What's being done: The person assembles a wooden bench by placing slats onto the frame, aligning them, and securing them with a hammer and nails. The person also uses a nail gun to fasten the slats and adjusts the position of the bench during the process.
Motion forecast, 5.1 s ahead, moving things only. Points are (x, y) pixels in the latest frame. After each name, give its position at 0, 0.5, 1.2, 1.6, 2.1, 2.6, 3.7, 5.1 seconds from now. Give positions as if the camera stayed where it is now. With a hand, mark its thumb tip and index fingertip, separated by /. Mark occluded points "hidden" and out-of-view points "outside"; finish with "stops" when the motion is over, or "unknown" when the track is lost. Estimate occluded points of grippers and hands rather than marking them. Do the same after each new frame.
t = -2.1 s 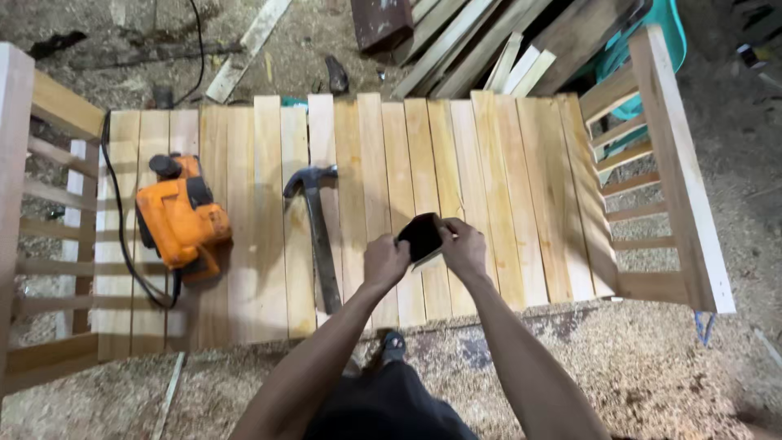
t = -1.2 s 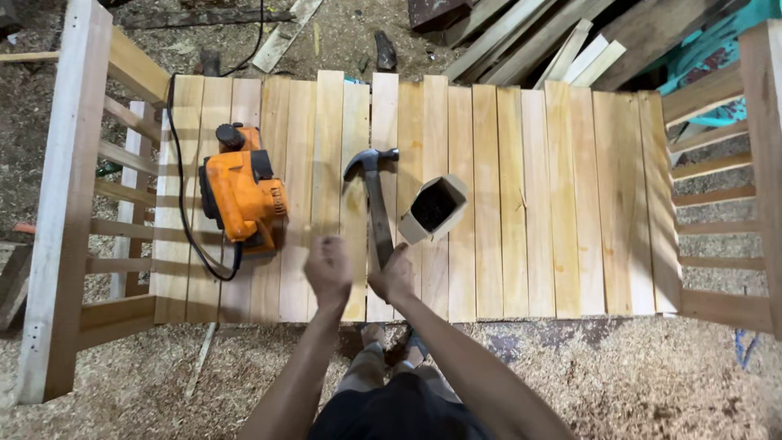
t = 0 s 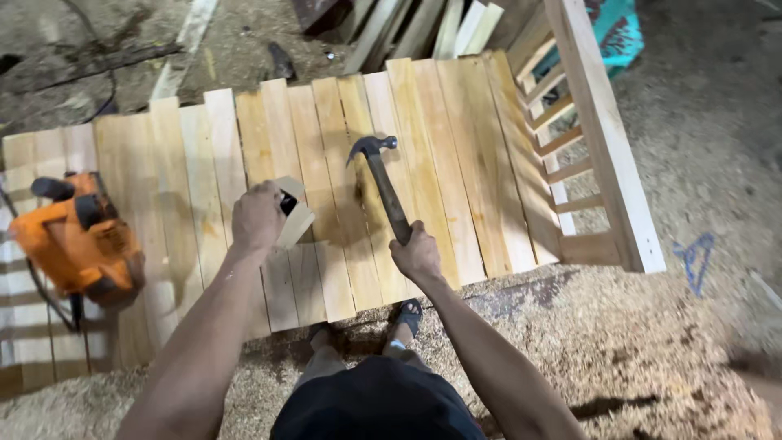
claw hammer: (385, 189) (388, 204) (388, 204) (388, 204) (384, 196) (478, 235) (587, 321) (554, 258)
open cardboard nail box: (288, 210) (270, 221) stops
left hand: (281, 194)/(277, 194) (386, 203)/(386, 205) (499, 247)/(503, 241) (480, 235)/(481, 230) (424, 215)/(425, 214) (436, 220)/(437, 218) (544, 251)/(543, 257) (474, 211)/(487, 227)
right hand: (394, 242)/(411, 233) (420, 221)/(427, 216) (509, 249)/(505, 257) (483, 230)/(484, 236) (407, 265)/(416, 241) (479, 288)/(489, 283) (564, 348)/(565, 356) (525, 287)/(530, 293)

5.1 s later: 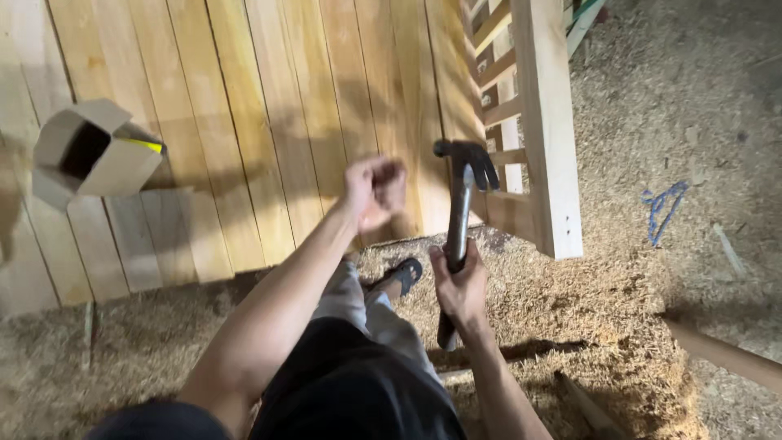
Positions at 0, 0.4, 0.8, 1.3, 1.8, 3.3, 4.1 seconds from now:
claw hammer: (459, 220) (423, 163) (447, 143) (484, 205) (490, 187) (448, 143) (384, 160)
wooden end slat: (457, 110) (457, 110) (457, 110) (457, 110) (456, 71) (448, 60) (454, 137)
left hand: (382, 153)/(396, 175) (371, 173)/(382, 188) (398, 192)/(404, 189) (422, 136)/(422, 131) (448, 91)/(455, 89) (360, 38)/(370, 31) (465, 184)/(455, 101)
right hand: (433, 248)/(441, 253) (400, 205)/(413, 204) (410, 186)/(423, 185) (453, 235)/(463, 240) (467, 220)/(468, 234) (439, 182)/(443, 189) (460, 226)/(461, 229)

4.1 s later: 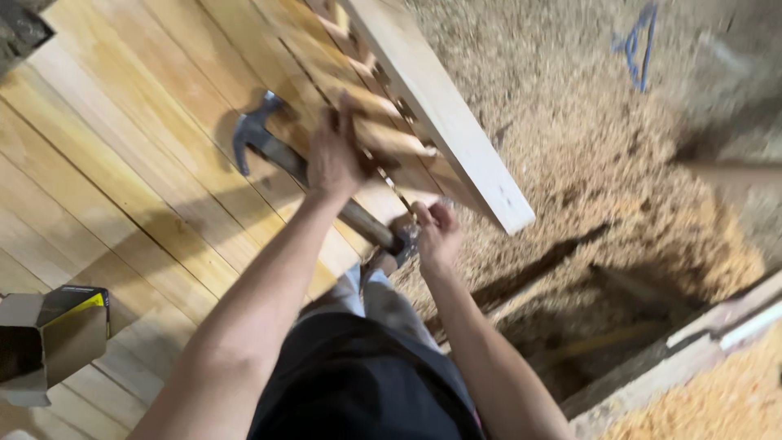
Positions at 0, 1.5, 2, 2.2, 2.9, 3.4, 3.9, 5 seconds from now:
claw hammer: (299, 171) (299, 171) (299, 171) (299, 171) (299, 171) (299, 171) (299, 171) (415, 243)
wooden end slat: (367, 122) (334, 84) (327, 80) (321, 72) (335, 73) (338, 75) (336, 73) (352, 77)
left hand: (402, 163)/(345, 88) outside outside outside (333, 68)/(302, 23) (351, 112)/(317, 50) (350, 116)/(313, 49) (356, 107)/(311, 17)
right hand: (421, 201)/(424, 202) (420, 201)/(426, 200) (421, 213)/(422, 215) (418, 210)/(422, 210) (419, 198)/(423, 197) (422, 228)/(426, 198) (420, 213)/(425, 186) (419, 285)/(428, 275)

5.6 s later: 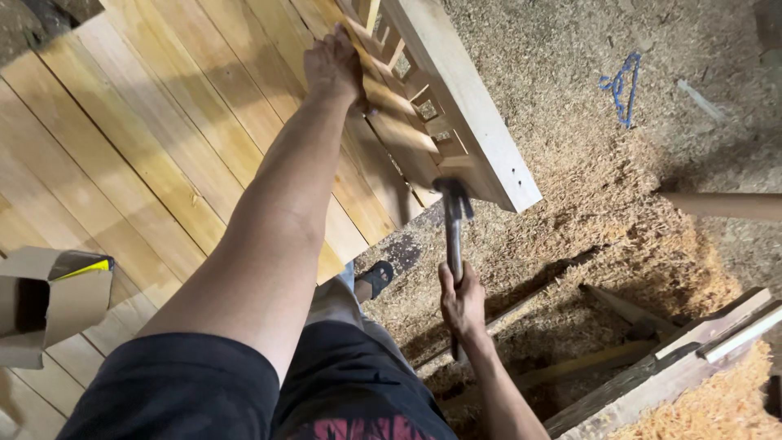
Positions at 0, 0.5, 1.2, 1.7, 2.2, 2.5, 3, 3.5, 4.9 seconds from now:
claw hammer: (453, 251) (458, 245) (453, 254) (419, 124) (418, 181) (423, 185) (420, 185) (419, 162) (406, 135)
wooden end slat: (373, 92) (370, 82) (369, 73) (342, 46) stops
left hand: (372, 116)/(330, 24) (375, 117)/(330, 25) (376, 114)/(341, 38) (361, 109)/(372, 93) outside outside outside outside outside
right hand: (450, 271)/(451, 275) (455, 273)/(448, 278) (453, 273)/(448, 283) (406, 172)/(425, 181) (422, 211)/(428, 221) (424, 219)/(431, 233) (420, 216)/(426, 228) (427, 202)/(430, 202) (414, 174)/(419, 174)

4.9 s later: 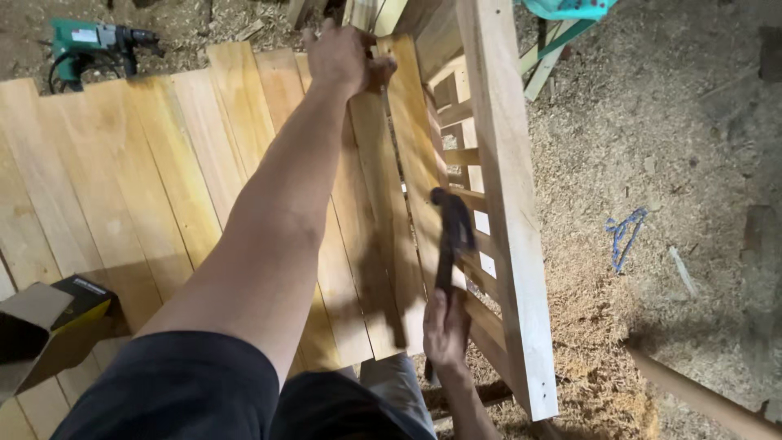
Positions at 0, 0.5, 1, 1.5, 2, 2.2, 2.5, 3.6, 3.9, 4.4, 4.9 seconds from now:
claw hammer: (445, 269) (443, 265) (445, 181) (447, 177) (463, 174) (468, 166) (462, 165) (435, 130) (427, 129) (436, 122) (431, 137)
left hand: (395, 67)/(372, 48) (387, 50)/(369, 34) (412, 193)/(413, 161) (396, 189)/(409, 179) (404, 208)/(415, 205) (397, 210)/(407, 203) (410, 207)/(412, 204) (398, 75)/(398, 60) (387, 71)/(374, 22) (371, 64)/(361, 25) (376, 54)/(366, 19)
right hand: (436, 302)/(438, 297) (431, 287)/(433, 294) (416, 224)/(427, 220) (412, 222)/(424, 219) (421, 220)/(431, 211) (421, 214)/(432, 207) (419, 212)/(427, 206) (424, 157)/(423, 173) (422, 158)/(422, 169) (421, 152)/(420, 164) (420, 158)/(420, 165)

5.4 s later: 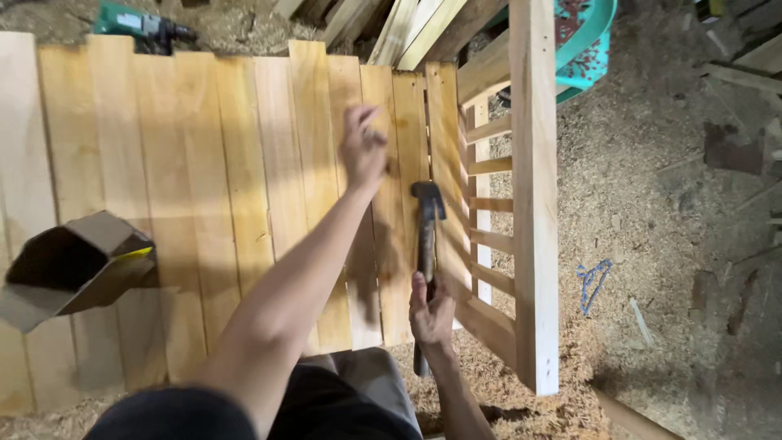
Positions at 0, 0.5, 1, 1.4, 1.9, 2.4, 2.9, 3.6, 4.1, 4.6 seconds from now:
claw hammer: (425, 257) (335, 282) (156, 319) outside outside outside outside (9, 167) outside (60, 206)
open cardboard nail box: (76, 269) (76, 269) (76, 269) (76, 269) (76, 269) (76, 269) (76, 269) (76, 269) (76, 269) (106, 249)
orange electric planer: hidden outside outside outside outside outside outside (29, 188) (56, 186) (56, 186)
left hand: (376, 130)/(374, 111) (270, 232)/(281, 224) (83, 287)/(86, 285) outside outside outside outside outside outside outside
right hand: (418, 271)/(419, 280) (329, 307)/(330, 318) (159, 351)/(171, 354) outside outside outside outside outside/(9, 194) outside (47, 246)/(68, 234)

